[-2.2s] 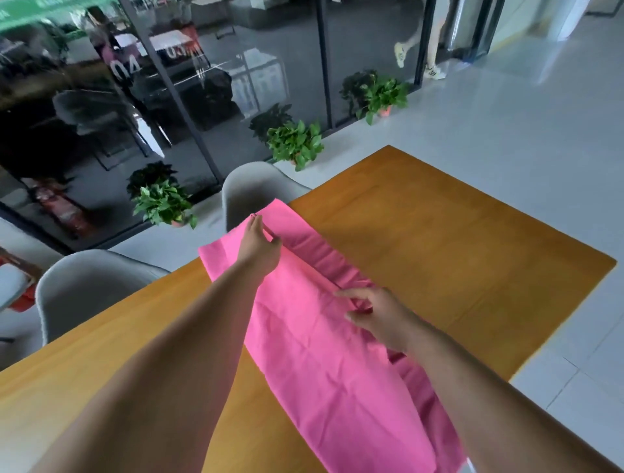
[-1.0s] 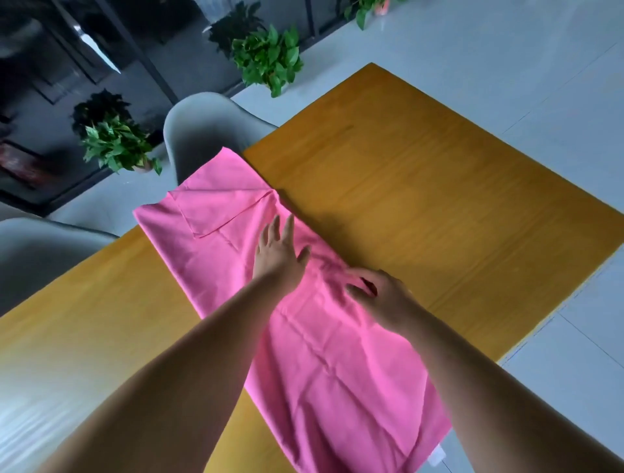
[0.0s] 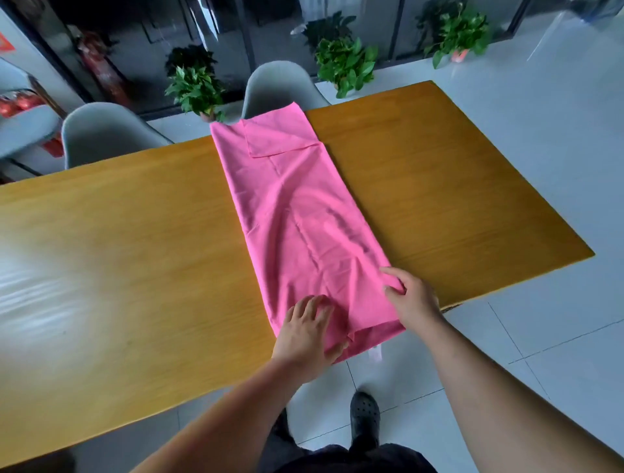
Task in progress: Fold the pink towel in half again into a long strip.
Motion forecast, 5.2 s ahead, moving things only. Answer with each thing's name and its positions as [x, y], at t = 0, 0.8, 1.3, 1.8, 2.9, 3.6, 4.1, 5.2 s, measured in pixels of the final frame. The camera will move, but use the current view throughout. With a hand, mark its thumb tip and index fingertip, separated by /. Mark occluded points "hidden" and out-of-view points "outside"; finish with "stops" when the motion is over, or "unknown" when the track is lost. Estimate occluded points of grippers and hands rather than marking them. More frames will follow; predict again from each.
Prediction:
pink towel: [302, 229] [318, 237] [317, 237] [318, 239] [313, 235] [302, 248] [302, 252] [289, 229]
left hand: [348, 341]/[334, 303] [287, 367]/[285, 350] [284, 380]/[278, 354] [290, 387]/[286, 360] [260, 362]/[259, 353] [258, 394]/[269, 388] [269, 406]/[269, 404] [281, 240]/[271, 220]
right hand: [387, 289]/[380, 271] [406, 300]/[406, 288] [404, 310]/[409, 308] [406, 315]/[421, 325] [398, 290]/[409, 289] [395, 329]/[402, 327] [398, 351]/[404, 352] [303, 226]/[302, 212]

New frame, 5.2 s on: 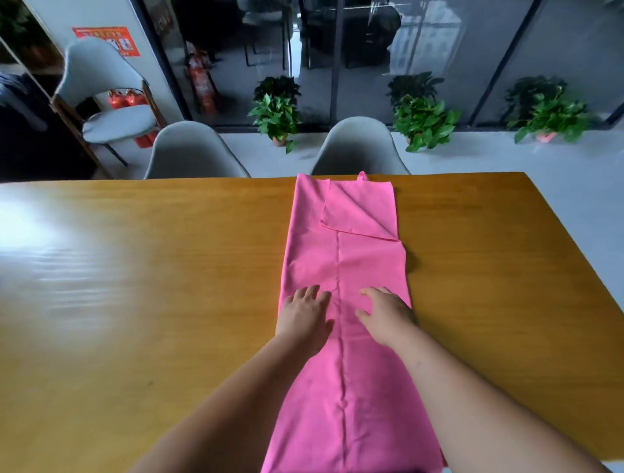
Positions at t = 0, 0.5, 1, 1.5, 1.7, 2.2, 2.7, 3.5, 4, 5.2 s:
pink towel: [344, 307] [344, 286] [344, 274] [344, 275] [345, 276] [342, 272] [340, 298] stops
left hand: [333, 317]/[328, 291] [327, 252]/[331, 234] [335, 213]/[345, 193] [340, 205]/[341, 190] [337, 196]/[329, 185] [326, 194]/[316, 178] [325, 199]/[308, 183] [322, 223]/[304, 204] [327, 231]/[310, 211] [310, 303]/[294, 276]
right hand: [360, 308]/[361, 289] [352, 247]/[344, 238] [359, 213]/[358, 202] [390, 198]/[389, 190] [389, 190]/[400, 190] [377, 183]/[381, 176] [351, 193]/[367, 182] [348, 216]/[365, 200] [346, 220]/[362, 203] [331, 296]/[349, 272]

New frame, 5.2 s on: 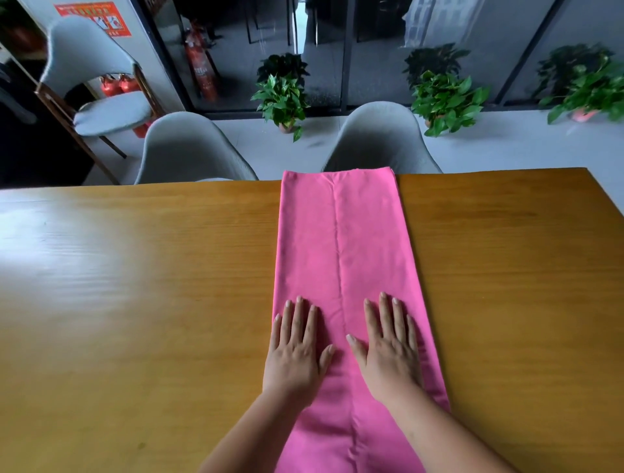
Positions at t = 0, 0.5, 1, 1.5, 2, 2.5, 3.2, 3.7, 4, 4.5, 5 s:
pink towel: [351, 322] [351, 322] [351, 322] [351, 322] [351, 322] [351, 322] [351, 322] [351, 322] [351, 322] [367, 328] [350, 327]
left hand: [329, 343]/[308, 308] [335, 417]/[315, 366] outside/[317, 428] outside outside/[273, 435] [208, 425]/[222, 373] [276, 323]/[293, 289] [280, 290]/[295, 256] [281, 284]/[288, 255] [278, 264]/[282, 251] [258, 267]/[262, 251]
right hand: [354, 335]/[375, 302] [352, 408]/[371, 361] outside/[370, 423] outside/[379, 461] outside/[325, 430] [228, 463]/[259, 414] [253, 384]/[289, 349] [261, 348]/[288, 323] [270, 346]/[286, 324] [278, 373]/[275, 327] [250, 385]/[253, 343]

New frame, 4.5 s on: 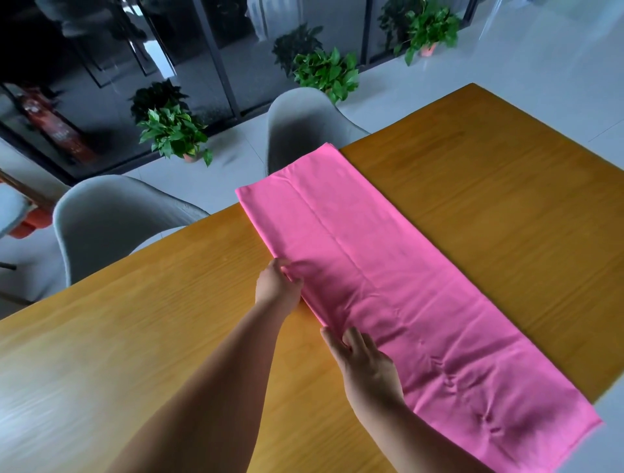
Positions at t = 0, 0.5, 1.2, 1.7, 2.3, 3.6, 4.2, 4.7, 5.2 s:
pink towel: [390, 291] [377, 299] [377, 287] [384, 282] [391, 284] [431, 302] [441, 302] [429, 300] [431, 301]
left hand: [296, 275]/[290, 262] [279, 288]/[272, 272] [316, 229]/[314, 211] [372, 230]/[363, 202] [411, 293]/[399, 258] [570, 468]/[506, 423] outside/[520, 453] outside/[518, 456] outside/[522, 466]
right hand: [356, 370]/[330, 332] [338, 398]/[321, 358] [401, 313]/[386, 290] [437, 278]/[423, 262] [453, 292]/[452, 279] [555, 397]/[537, 390] [564, 400]/[542, 383] [555, 405]/[552, 390] [568, 412]/[590, 413]

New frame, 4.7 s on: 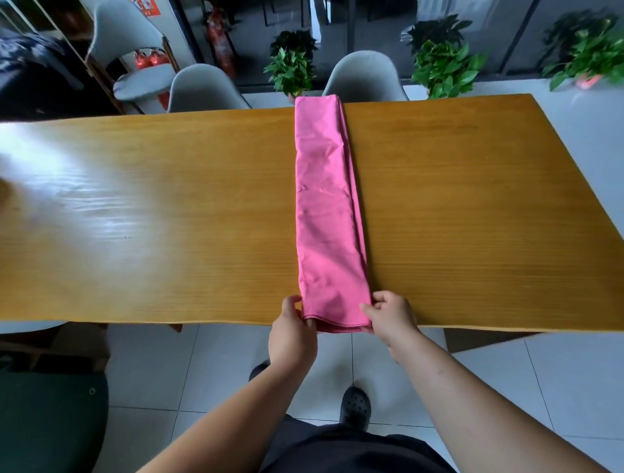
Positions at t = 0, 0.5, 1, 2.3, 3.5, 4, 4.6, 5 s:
pink towel: [329, 205] [327, 204] [327, 208] [340, 229] [337, 251] [334, 250] [333, 243] [337, 240]
left hand: [306, 314]/[303, 300] [311, 318]/[298, 302] [305, 319]/[294, 316] [319, 278]/[315, 244] [318, 198]/[315, 174] [329, 159]/[325, 138] [332, 128]/[320, 116] [335, 123]/[323, 111]
right hand: [360, 306]/[367, 300] [364, 314]/[378, 323] [365, 325]/[375, 331] [355, 254]/[367, 246] [341, 181]/[349, 179] [336, 140]/[344, 140] [336, 111]/[341, 118] [348, 105]/[351, 108]

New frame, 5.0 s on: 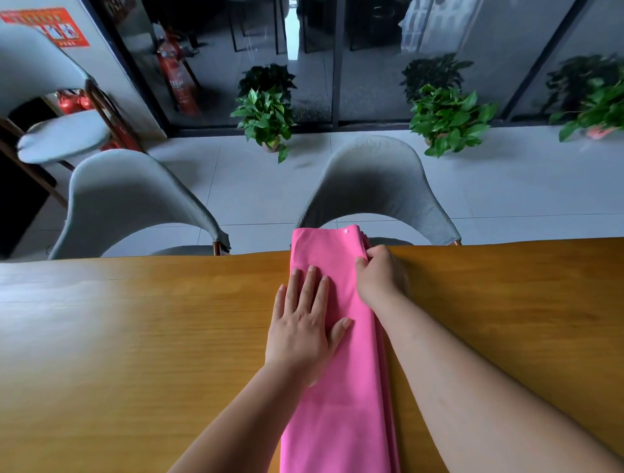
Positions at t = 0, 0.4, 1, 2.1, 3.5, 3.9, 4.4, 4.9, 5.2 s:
pink towel: [338, 400] [338, 392] [332, 374] [345, 421] stops
left hand: [348, 316]/[322, 275] [333, 273]/[314, 249] [298, 225]/[292, 214] [319, 305]/[304, 263] outside outside outside outside outside
right hand: [364, 254]/[367, 255] [373, 252]/[376, 245] [365, 229]/[364, 239] [350, 299]/[370, 265] outside outside outside outside outside

